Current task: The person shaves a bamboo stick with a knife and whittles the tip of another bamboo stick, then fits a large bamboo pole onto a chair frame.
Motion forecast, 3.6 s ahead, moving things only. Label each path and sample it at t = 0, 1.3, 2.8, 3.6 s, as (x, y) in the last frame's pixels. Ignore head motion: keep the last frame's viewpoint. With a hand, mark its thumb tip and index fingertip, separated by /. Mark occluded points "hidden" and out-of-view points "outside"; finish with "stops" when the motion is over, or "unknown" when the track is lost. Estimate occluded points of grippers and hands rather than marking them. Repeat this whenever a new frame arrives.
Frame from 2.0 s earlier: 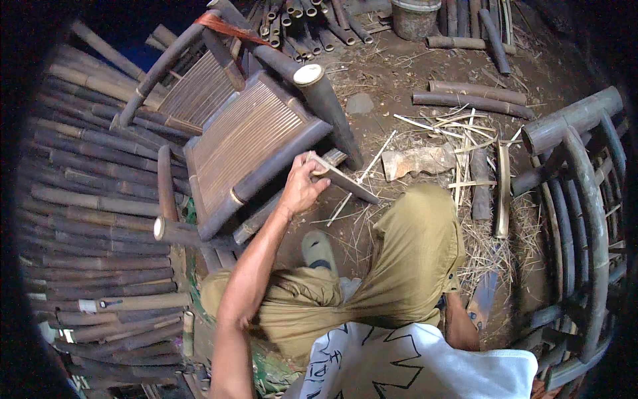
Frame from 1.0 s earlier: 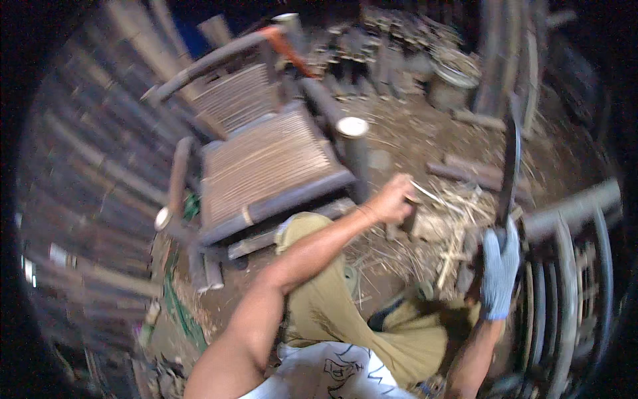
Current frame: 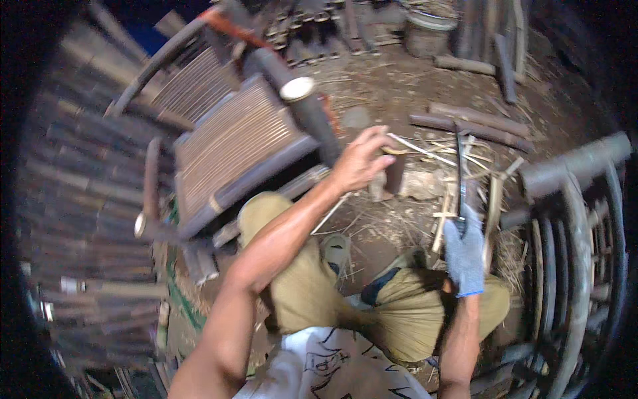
long knife: (461, 185) (396, 157) (387, 155) (387, 151)
bamboo stick: (395, 172) (383, 173) (377, 172) (379, 169)
left hand: (391, 161)/(392, 146) (391, 188)/(394, 175) stops
right hand: (450, 223)/(465, 203) (399, 209)/(411, 206) (391, 209)/(404, 210) (391, 207)/(405, 210)

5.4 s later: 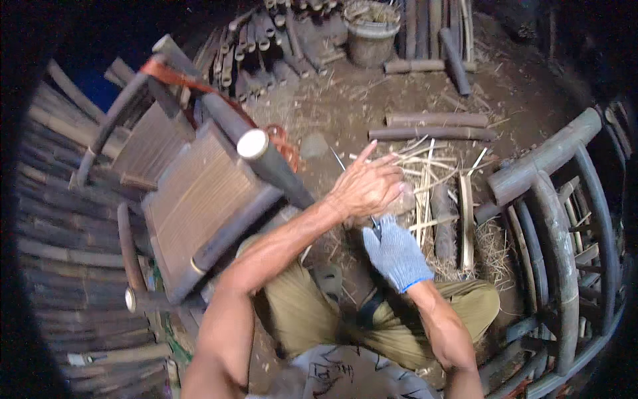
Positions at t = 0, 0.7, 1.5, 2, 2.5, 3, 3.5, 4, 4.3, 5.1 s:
long knife: (371, 215) (387, 176) (373, 215) (414, 225) (389, 184) (381, 184) (395, 179) (390, 194) (393, 189) (376, 216)
bamboo stick: hidden (377, 191) (378, 182) (381, 177) (377, 197) (376, 202) (388, 195) (386, 182) (391, 160) (381, 181)
wide split bamboo slat: hidden hidden (359, 190) (338, 145) stops
left hand: (412, 191)/(405, 179) (398, 157)/(396, 152) (382, 158)/(381, 146) (379, 162)/(392, 137) (380, 202)/(380, 192) (376, 204)/(376, 196) (383, 129)/(380, 113) (405, 156)/(398, 153) (407, 155)/(399, 152) (384, 157)/(380, 153)
right hand: (368, 229)/(379, 226) (386, 193)/(399, 191) (373, 249)/(384, 252) (405, 253)/(406, 257) (391, 234)/(399, 226) (383, 235)/(392, 233) (396, 222)/(403, 229) (385, 212)/(394, 216) (389, 202)/(399, 206) (378, 243)/(386, 244)

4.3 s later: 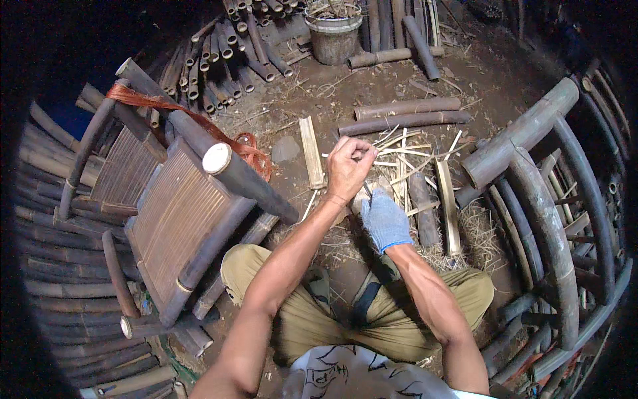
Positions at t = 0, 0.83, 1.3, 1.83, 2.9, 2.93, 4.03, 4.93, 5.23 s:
long knife: (366, 188) (354, 216) (365, 229) (424, 162) (265, 230) (262, 238) (260, 244) (255, 251) (281, 197)
bamboo stick: (359, 160) (352, 182) (355, 172) (384, 204) (265, 167) (267, 168) (266, 190) (281, 217) (293, 242)
narrow bamboo offcut: hidden hidden (342, 181) (266, 220) stops
left hand: (374, 152)/(367, 150) (352, 157)/(347, 153) (357, 139)/(351, 131) (383, 202)/(381, 192) (276, 262)/(277, 251) (277, 263)/(279, 256) (272, 268)/(286, 267) (267, 277)/(284, 255) (273, 308)/(288, 283)
right hand: (364, 201)/(375, 204) (359, 243)/(367, 243) (373, 252)/(385, 255) (401, 211)/(405, 202) (301, 258)/(326, 240) (298, 265)/(323, 248) (292, 272)/(311, 255) (293, 277)/(316, 261) (317, 229)/(339, 216)

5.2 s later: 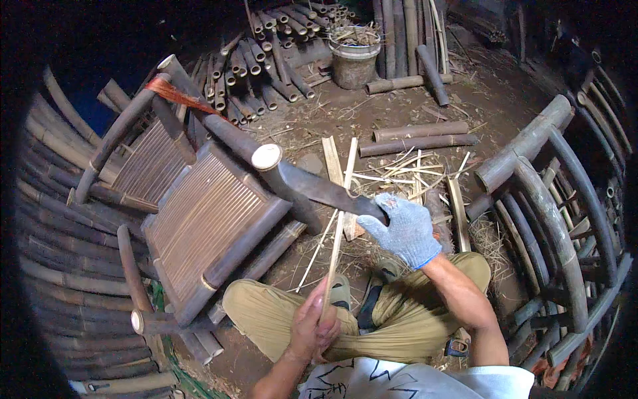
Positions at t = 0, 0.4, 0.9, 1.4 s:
long knife: (329, 194) (350, 168) (319, 208) (393, 133)
bamboo stick: (338, 234) (322, 237) (337, 225) (279, 243)
left hand: (317, 296)/(328, 275) (309, 289)/(318, 273) (332, 276)/(333, 255) (299, 308)/(303, 299)
right hand: (362, 221)/(378, 213) (378, 203)/(391, 201) (353, 232)/(370, 226) (393, 172)/(400, 187)

